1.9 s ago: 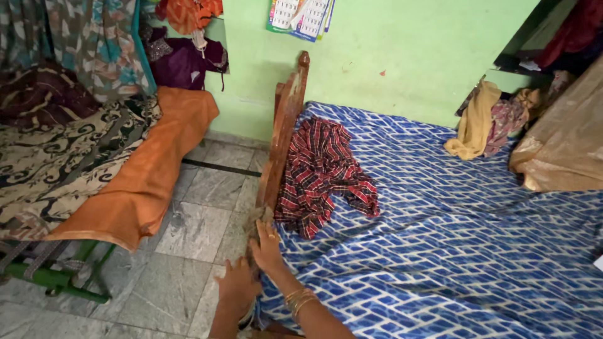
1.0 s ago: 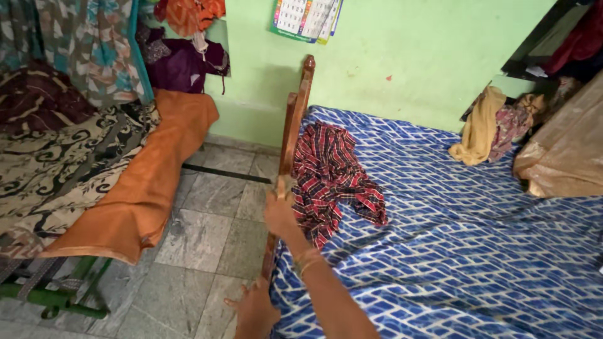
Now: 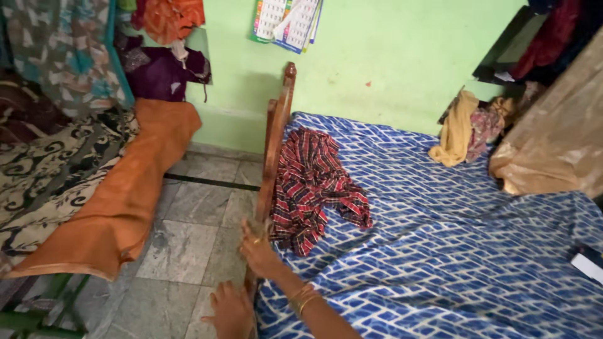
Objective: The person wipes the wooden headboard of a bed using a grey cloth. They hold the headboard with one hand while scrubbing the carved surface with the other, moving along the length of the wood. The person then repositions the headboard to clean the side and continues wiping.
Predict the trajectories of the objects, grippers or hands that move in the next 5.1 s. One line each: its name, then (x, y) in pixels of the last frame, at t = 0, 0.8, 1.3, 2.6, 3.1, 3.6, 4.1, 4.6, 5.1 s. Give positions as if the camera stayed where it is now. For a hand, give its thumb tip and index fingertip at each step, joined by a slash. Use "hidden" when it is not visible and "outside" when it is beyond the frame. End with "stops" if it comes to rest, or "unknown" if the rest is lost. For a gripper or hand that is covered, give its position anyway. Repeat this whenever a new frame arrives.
grey wiping cloth: (257, 231) (257, 216) (249, 272) (258, 209) (269, 185) (273, 181) (272, 168) (276, 135) (277, 144)
left hand: (244, 291)/(229, 283) (242, 295)/(231, 278) (244, 301)/(231, 279) (242, 300)/(229, 285) (249, 301)/(235, 297) (275, 225)/(249, 215) (271, 218)/(248, 204) (270, 214)/(243, 198) (262, 213)/(241, 202)
right hand: (241, 250)/(242, 244) (242, 239)/(242, 223) (235, 302)/(232, 282) (242, 226)/(246, 205) (252, 192)/(258, 176) (258, 181)/(259, 179) (259, 176)/(265, 162) (262, 138)/(270, 122) (265, 154)/(274, 132)

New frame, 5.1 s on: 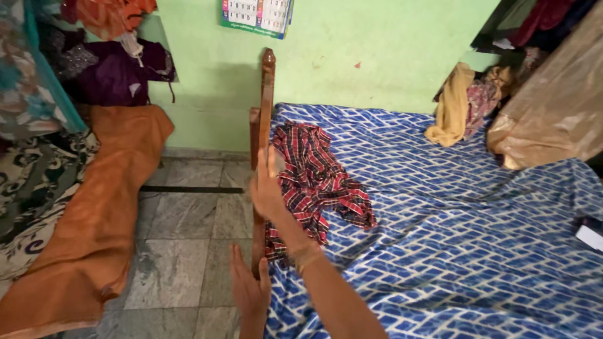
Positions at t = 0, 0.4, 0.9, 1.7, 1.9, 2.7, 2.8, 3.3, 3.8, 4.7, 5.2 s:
grey wiping cloth: (269, 166) (259, 255) (261, 223) (263, 259) (265, 232) (264, 236) (263, 234) (258, 325) (265, 235) (264, 231) (264, 268)
left hand: (264, 259)/(235, 247) (256, 261)/(244, 246) (253, 261)/(250, 253) (253, 262)/(251, 251) (254, 262)/(252, 251) (253, 265)/(252, 253) (254, 265)/(253, 253) (254, 265)/(253, 253) (253, 265)/(251, 254) (252, 265)/(252, 254) (254, 270)/(254, 257)
right hand: (257, 180)/(265, 152) (269, 249)/(261, 241) (270, 215)/(263, 209) (253, 256)/(260, 239) (265, 221)/(258, 222) (267, 230)/(264, 222) (266, 228)/(266, 216) (264, 289)/(263, 276) (264, 234)/(268, 219) (267, 222)/(264, 209) (271, 258)/(266, 250)

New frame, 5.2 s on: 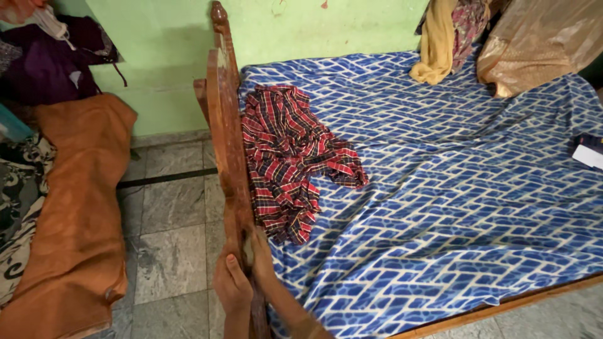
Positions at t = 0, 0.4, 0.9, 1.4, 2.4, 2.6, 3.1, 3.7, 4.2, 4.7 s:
grey wiping cloth: (249, 248) (244, 202) (245, 208) (243, 208) (246, 207) (248, 225) (242, 206) (232, 187) (234, 194) (227, 161)
right hand: (254, 237)/(248, 229) (243, 184)/(237, 179) (246, 198)/(240, 193) (250, 198)/(242, 191) (254, 193)/(246, 187) (255, 209)/(247, 203) (248, 194)/(242, 190) (216, 197)/(218, 195) (221, 196)/(229, 191) (213, 176)/(207, 151)

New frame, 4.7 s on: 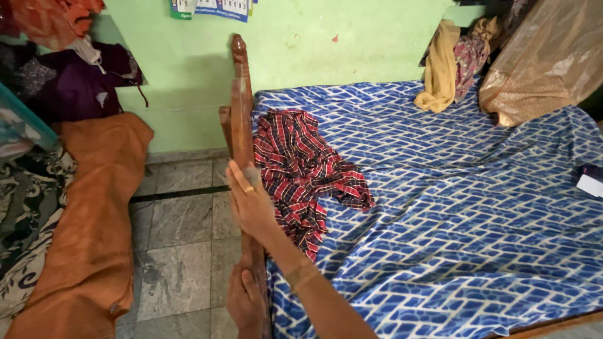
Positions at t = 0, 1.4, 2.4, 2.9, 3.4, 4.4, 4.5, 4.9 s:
grey wiping cloth: (247, 181) (252, 225) outside (265, 244) (252, 185) (252, 186) (254, 192) (251, 216)
left hand: (246, 271)/(246, 260) (245, 271)/(249, 260) (269, 280)/(250, 261) (272, 286)/(229, 280) (272, 283)/(249, 282) (270, 292)/(256, 287) stops
right hand: (233, 194)/(229, 171) (239, 243)/(238, 221) outside (250, 264)/(248, 236) (246, 195)/(249, 163) (239, 199)/(246, 164) (239, 206)/(249, 168) (243, 227)/(253, 195)

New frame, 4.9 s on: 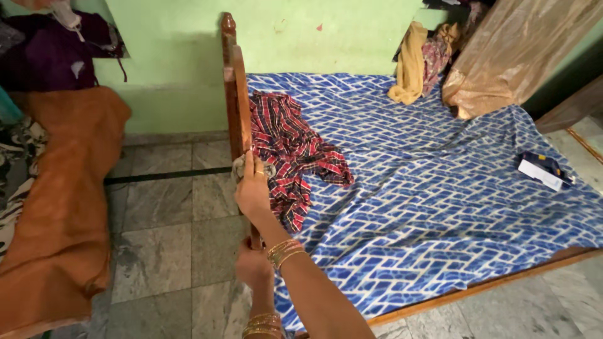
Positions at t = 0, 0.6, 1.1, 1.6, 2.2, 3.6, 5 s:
grey wiping cloth: (251, 170) (249, 175) (254, 172) (253, 174) (247, 152) (252, 129) (236, 76)
left hand: (269, 238)/(253, 238) (269, 233)/(252, 235) (270, 236)/(253, 239) (265, 239)/(249, 240) (261, 234)/(247, 243) (269, 241)/(261, 250) (237, 251)/(238, 267)
right hand: (242, 181)/(252, 151) (239, 186)/(245, 165) (241, 187)/(248, 161) (237, 194)/(244, 166) (243, 171)/(235, 147) (250, 125)/(241, 113) (233, 64)/(226, 62)

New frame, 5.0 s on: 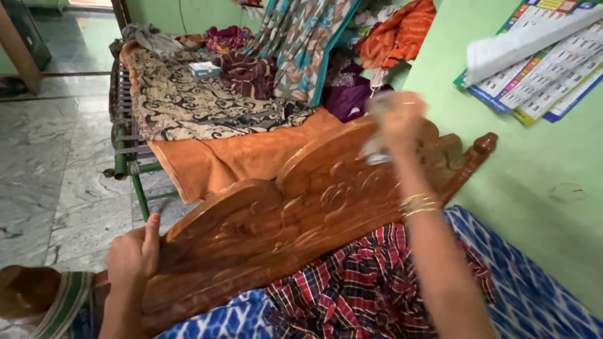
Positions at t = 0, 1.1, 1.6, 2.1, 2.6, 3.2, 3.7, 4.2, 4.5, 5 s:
grey wiping cloth: (381, 126) (219, 221) (229, 224) (329, 156) (345, 115) (342, 121) (378, 115) (298, 152) (404, 119) (371, 115)
left hand: (156, 217)/(154, 238) (138, 214)/(154, 244) (132, 217)/(145, 240) (143, 221)/(142, 243) (160, 207)/(160, 224) (293, 195)/(284, 144) (283, 199)/(277, 161) (286, 197)/(273, 180) (282, 196)/(274, 176) (279, 194)/(273, 176)
right hand: (384, 110)/(384, 106) (203, 239)/(190, 227) (240, 227)/(240, 222) (313, 171)/(328, 150) (339, 109)/(343, 114) (349, 115)/(349, 117) (386, 104)/(379, 104) (301, 152)/(299, 148) (414, 101)/(409, 96) (379, 110)/(373, 100)

